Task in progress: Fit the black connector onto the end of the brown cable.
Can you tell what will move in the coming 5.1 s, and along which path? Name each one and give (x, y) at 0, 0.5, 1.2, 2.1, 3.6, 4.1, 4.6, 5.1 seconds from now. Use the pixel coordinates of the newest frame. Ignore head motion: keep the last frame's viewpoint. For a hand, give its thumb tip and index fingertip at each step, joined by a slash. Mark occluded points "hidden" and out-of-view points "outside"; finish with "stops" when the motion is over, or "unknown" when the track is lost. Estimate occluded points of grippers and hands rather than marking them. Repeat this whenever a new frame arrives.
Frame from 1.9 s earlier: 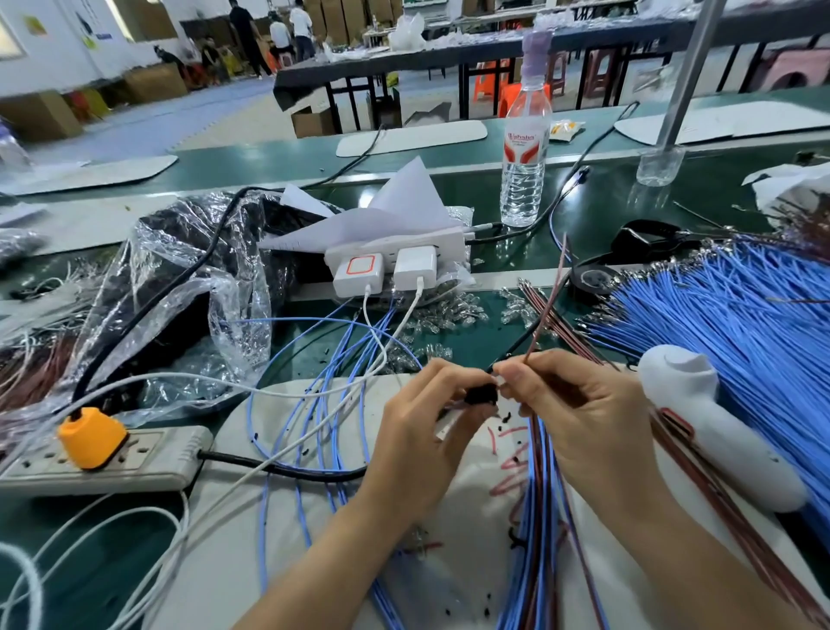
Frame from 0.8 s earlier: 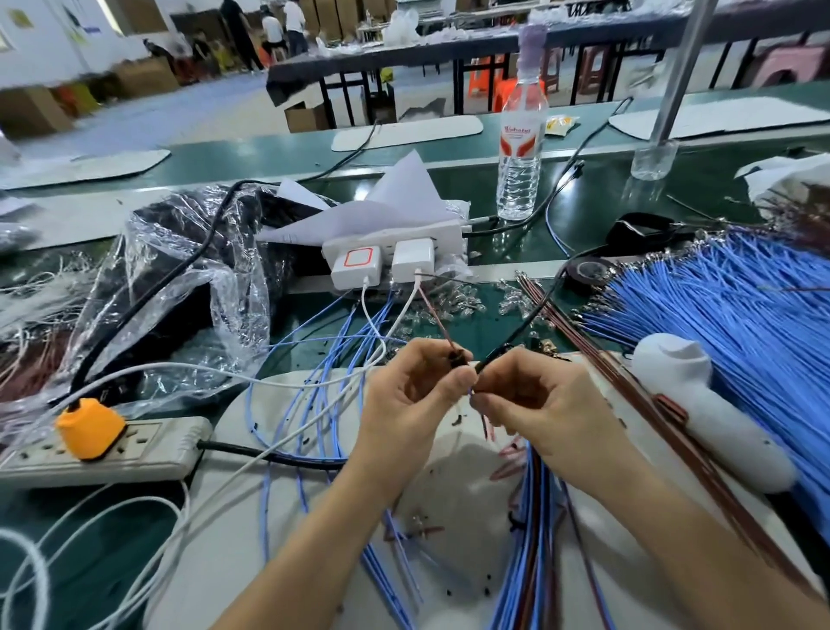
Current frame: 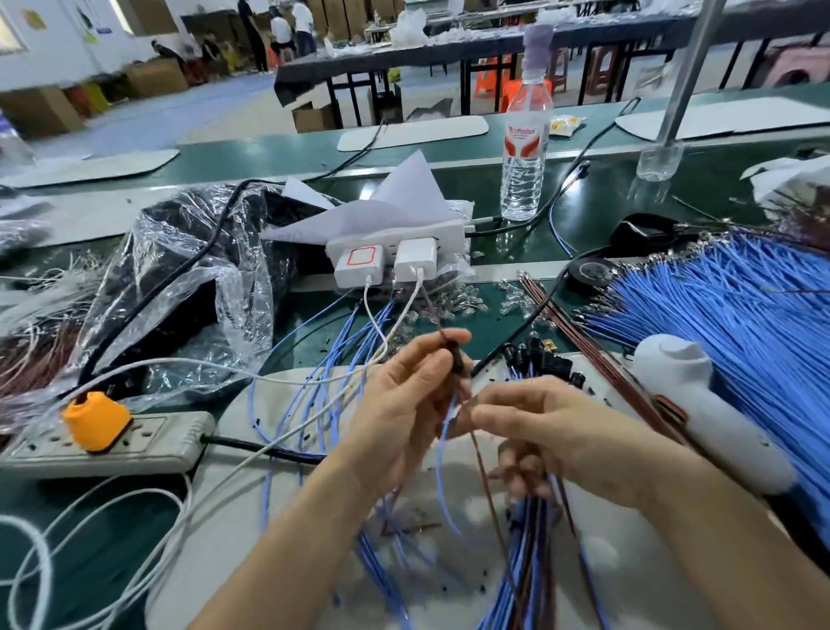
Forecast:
small black connector: (454, 355) (403, 331) (487, 377) (491, 384) (490, 386) (489, 388) (485, 386) (496, 378)
thin brown cable: (476, 448) (449, 448) (496, 469) (468, 509) (463, 519) (455, 522) (455, 523) (456, 516)
thin blue cable: (440, 455) (420, 456) (432, 516) (438, 518) (432, 517) (440, 516) (432, 522) (433, 517)
left hand: (458, 357)/(471, 338) (407, 336)/(418, 312) (490, 382)/(489, 355) (491, 385)/(484, 366) (487, 387)/(484, 367) (491, 388)/(484, 371) (489, 385)/(488, 364) (494, 384)/(493, 357)
right hand: (463, 429)/(451, 444) (449, 499)/(474, 506) (477, 393)/(485, 388) (474, 395)/(481, 388) (476, 395)/(472, 391) (476, 396)/(477, 400) stops

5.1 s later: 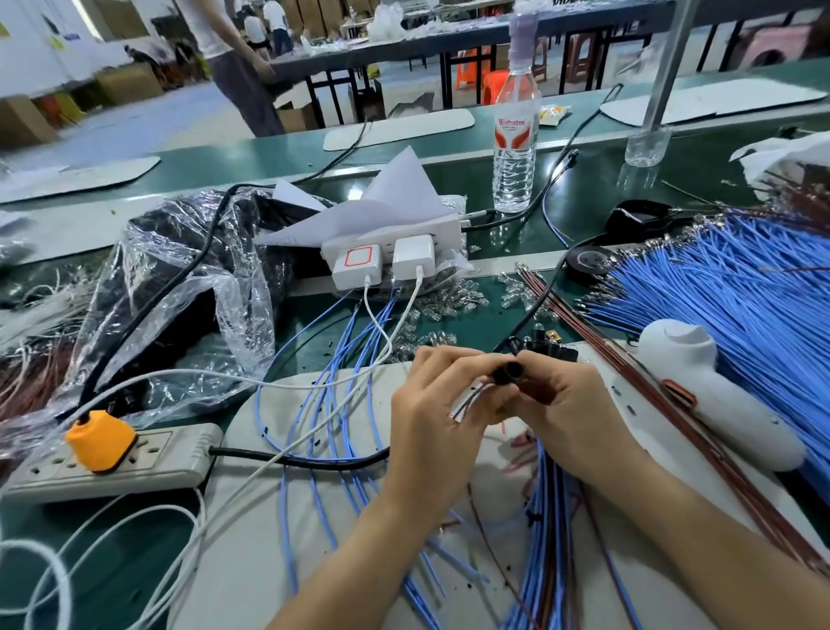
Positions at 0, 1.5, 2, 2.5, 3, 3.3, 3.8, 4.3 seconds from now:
small black connector: (507, 373) (423, 334) (462, 350) (481, 363) (490, 375) (504, 386) (512, 391) (500, 381)
thin brown cable: (476, 513) (475, 468) (480, 491) (483, 501) (451, 519) (442, 525) stops
thin blue cable: (454, 516) (431, 485) (452, 487) (456, 492) (445, 527) (453, 537) stops
tiny clear bulb: hidden (457, 283) (512, 359) (501, 360) (506, 372) (518, 377) stops
left hand: (506, 379)/(503, 352) (433, 335)/(439, 316) (460, 355)/(471, 335) (480, 370)/(489, 343) (503, 379)/(500, 352) (515, 396)/(511, 379) (527, 402)/(524, 387) (505, 376)/(512, 369)
right hand: (488, 387)/(490, 389) (457, 288)/(452, 281) (517, 361)/(521, 345) (514, 357)/(518, 343) (507, 368)/(509, 356) (526, 381)/(519, 373) (526, 391)/(517, 386) (525, 383)/(512, 371)

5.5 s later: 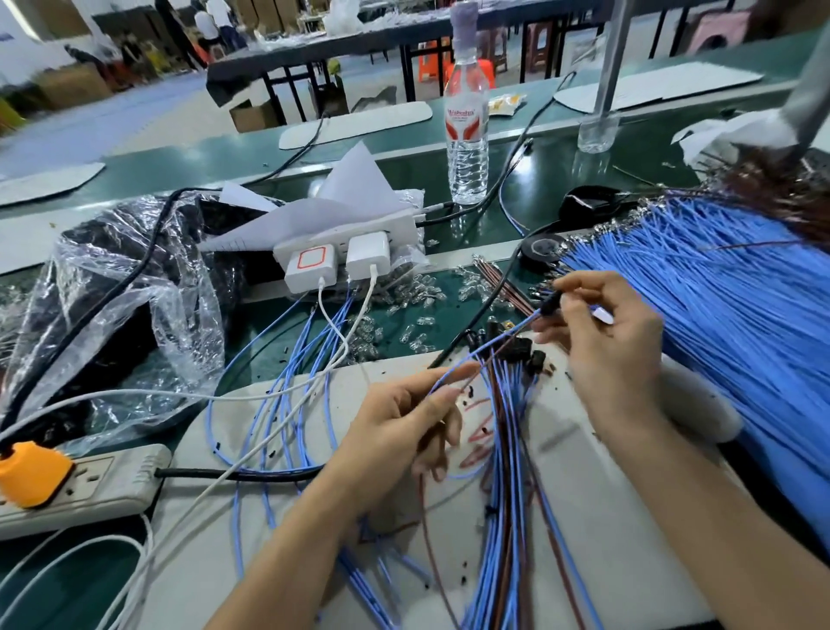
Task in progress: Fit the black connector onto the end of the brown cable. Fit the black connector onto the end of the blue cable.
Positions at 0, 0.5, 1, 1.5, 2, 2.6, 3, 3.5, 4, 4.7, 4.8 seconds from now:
thin brown cable: (423, 481) (536, 492) hidden hidden hidden hidden hidden hidden hidden hidden hidden
thin blue cable: (441, 383) (565, 475) (559, 527) stops
thin blue cable: hidden hidden hidden (301, 329) (305, 333) (500, 241) (562, 351) (560, 365) (559, 370) (586, 335) (586, 324)
left hand: (456, 390)/(480, 367) (524, 552)/(553, 512) (326, 365)/(329, 354) (280, 348)/(291, 340) (278, 336)/(278, 361) (521, 291)/(563, 308) (267, 392)/(277, 403) (148, 334)/(113, 330) (133, 358)/(142, 353) (469, 367)/(478, 362) (473, 370)/(475, 360)
right hand: (564, 293)/(556, 287) (535, 310)/(526, 292) (489, 355)/(482, 340) (493, 348)/(487, 339) (498, 347)/(492, 339) (436, 385)/(430, 351) (492, 331)/(494, 339) (481, 362)/(481, 350) (473, 367)/(467, 361) (499, 335)/(495, 335) (517, 318)/(504, 325)

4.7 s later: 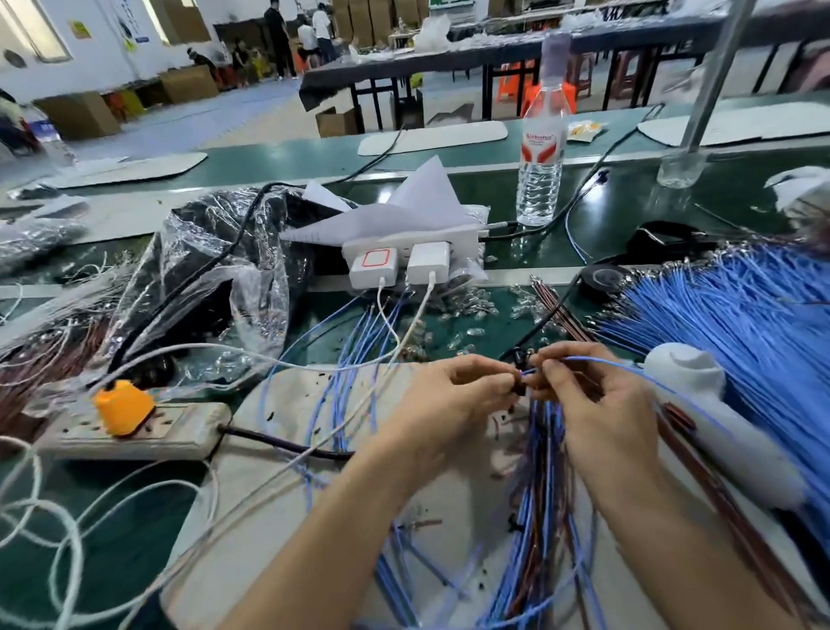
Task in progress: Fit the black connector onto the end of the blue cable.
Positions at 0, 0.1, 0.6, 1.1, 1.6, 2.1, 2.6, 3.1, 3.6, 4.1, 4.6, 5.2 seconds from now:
thin blue cable: (635, 370) (636, 359) (661, 361) (642, 376) (630, 372) (628, 369) (625, 362) (488, 309) (400, 347) (396, 345) stops
small black connector: (517, 383) (517, 379) (498, 373) (502, 369) (512, 377) (519, 385) (531, 380) (655, 331) (535, 368) (525, 374) stops
left hand: (509, 383)/(519, 379) (513, 386)/(517, 376) (512, 380)/(504, 354) (508, 376)/(504, 352) (508, 383)/(512, 360) (525, 389)/(528, 360) (514, 383)/(519, 368) (315, 312)/(311, 299) (509, 373)/(517, 350) (510, 374)/(514, 360) (501, 380)/(505, 365) (504, 377)/(506, 365)
right hand: (544, 356)/(540, 356) (565, 343)/(551, 347) (697, 343)/(644, 348) (658, 358)/(610, 358) (620, 356)/(576, 357) (576, 350)/(537, 369) (531, 360)/(529, 360) (670, 307)/(725, 318) (519, 368)/(533, 345) (507, 378)/(524, 360) (507, 386)/(514, 368) (506, 384)/(518, 365)

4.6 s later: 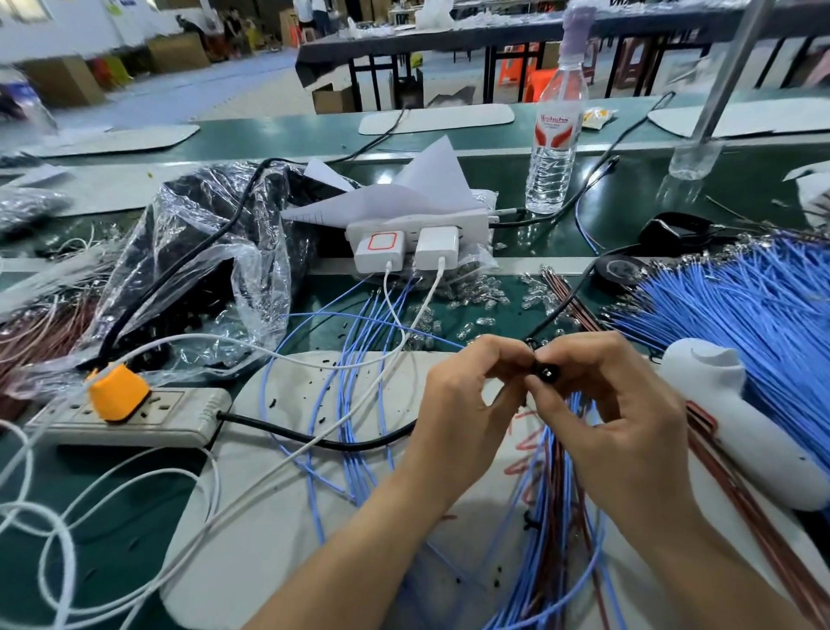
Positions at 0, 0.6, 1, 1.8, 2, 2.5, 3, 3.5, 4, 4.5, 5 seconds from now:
thin blue cable: (412, 330) (411, 329) (409, 326) (398, 320) (400, 315) (401, 319) (383, 311) (369, 315) (406, 309) (422, 325) (420, 324)
small black connector: (546, 373) (549, 370) (552, 370) (509, 341) (506, 341) (513, 342) (442, 315) (425, 307) (501, 355) (540, 377) (542, 378)
thin brown cable: hidden hidden hidden hidden (624, 374) (651, 315) (511, 358) (463, 315) (608, 323) (611, 314) (604, 315)
left hand: (520, 372)/(524, 356) (524, 369)/(526, 356) (518, 370)/(526, 361) (520, 353)/(527, 332) (520, 353)/(527, 332) (523, 355)/(534, 332) (463, 322)/(463, 314) (441, 315)/(455, 302) (510, 365)/(518, 344) (538, 388)/(550, 373) (538, 388)/(548, 366)
right hand: (530, 378)/(540, 360) (530, 376)/(546, 357) (532, 372)/(552, 355) (634, 385)/(640, 393) (627, 387)/(640, 403) (663, 315)/(660, 325) (528, 381)/(527, 372) (581, 362)/(582, 354) (599, 330)/(600, 330) (605, 330)/(593, 331) (582, 338)/(581, 332)

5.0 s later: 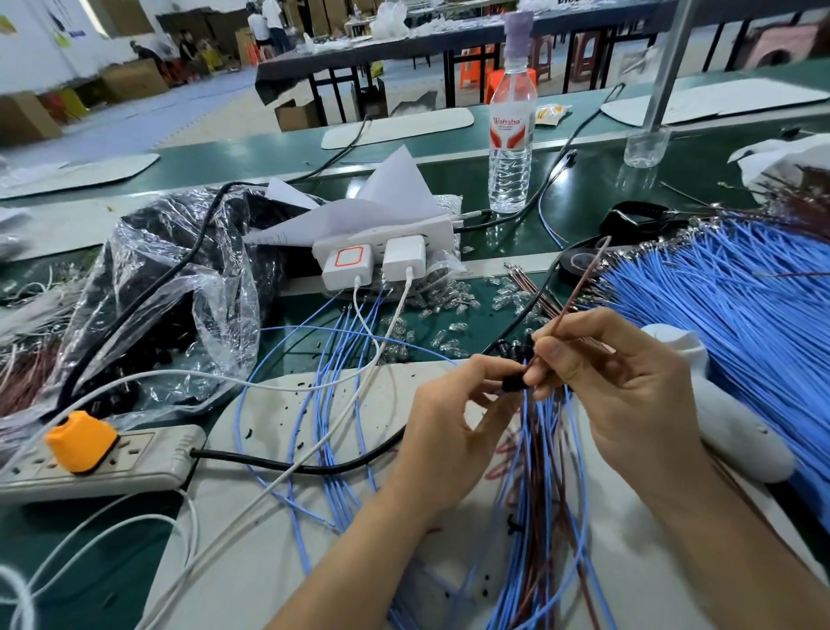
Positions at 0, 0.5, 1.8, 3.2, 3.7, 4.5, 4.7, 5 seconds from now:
thin blue cable: (389, 340) (382, 344) (417, 350) (387, 340) (404, 338) (380, 348) (373, 345) (385, 341)
small black connector: (514, 382) (520, 378) (401, 322) (488, 348) (514, 379) (506, 370) (491, 357) (517, 377)
thin brown cable: (562, 316) (559, 315) (462, 437) (498, 449) (509, 472) (492, 499) (484, 499) (493, 511)
left hand: (511, 392)/(519, 369) (523, 388)/(523, 360) (408, 330)/(421, 313) (488, 361)/(497, 329) (528, 386)/(530, 358) (518, 374)/(518, 355) (503, 356)/(508, 349) (513, 386)/(521, 360)
right hand: (542, 342)/(541, 335) (539, 344)/(546, 342) (478, 530)/(471, 541) (473, 407)/(477, 414) (502, 391)/(494, 379) (509, 401)/(486, 361) (533, 345)/(499, 317) (461, 326)/(446, 324)

